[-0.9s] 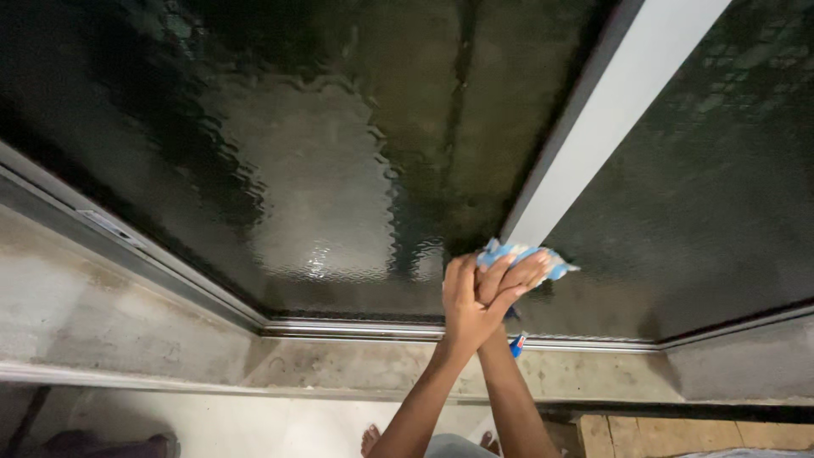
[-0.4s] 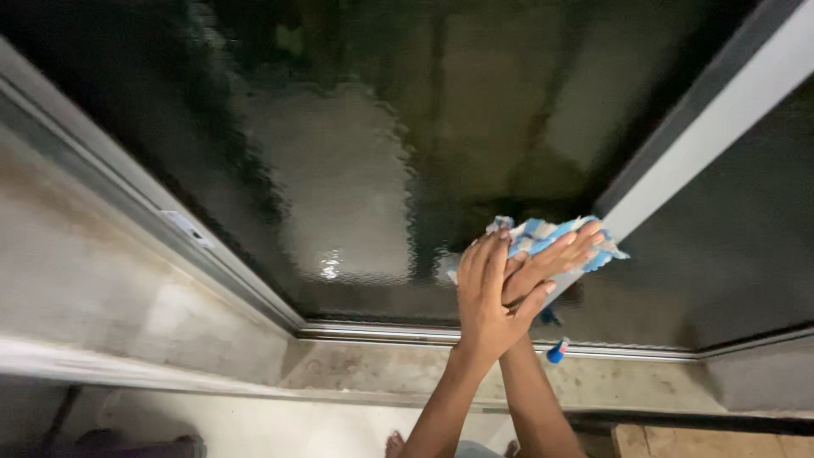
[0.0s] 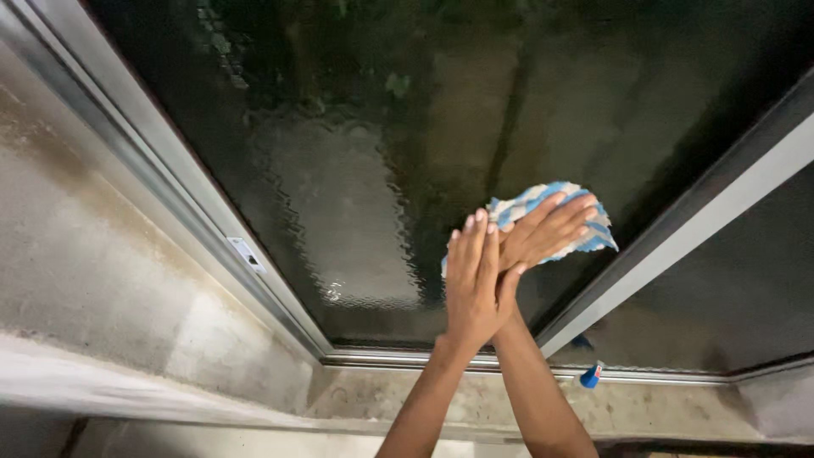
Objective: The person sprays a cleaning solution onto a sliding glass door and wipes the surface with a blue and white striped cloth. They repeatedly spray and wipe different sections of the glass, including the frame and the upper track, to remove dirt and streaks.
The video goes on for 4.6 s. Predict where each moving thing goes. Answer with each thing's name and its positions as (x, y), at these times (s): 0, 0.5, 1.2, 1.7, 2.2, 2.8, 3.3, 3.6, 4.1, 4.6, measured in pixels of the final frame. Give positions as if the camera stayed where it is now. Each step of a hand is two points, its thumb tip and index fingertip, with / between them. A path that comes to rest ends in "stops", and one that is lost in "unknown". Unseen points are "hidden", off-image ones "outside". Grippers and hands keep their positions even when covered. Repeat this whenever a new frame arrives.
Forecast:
blue and white striped cloth: (541, 226) (443, 234) (407, 261) (314, 291) (276, 286) (411, 257) (557, 269) (507, 293) (520, 316) (450, 326)
left hand: (521, 265)/(491, 224) (446, 273)/(411, 247) (411, 294)/(376, 270) (312, 321)/(280, 300) (283, 327)/(242, 302) (437, 335)/(405, 278) (570, 339)/(568, 287) (535, 349)/(539, 309) (521, 370)/(526, 331) (440, 391)/(424, 346)
right hand: (498, 234)/(523, 212) (405, 236)/(421, 205) (377, 269)/(386, 241) (294, 302)/(291, 280) (252, 299)/(235, 269) (378, 260)/(389, 216) (513, 286)/(571, 246) (458, 315)/(514, 286) (451, 317)/(531, 293) (401, 332)/(441, 306)

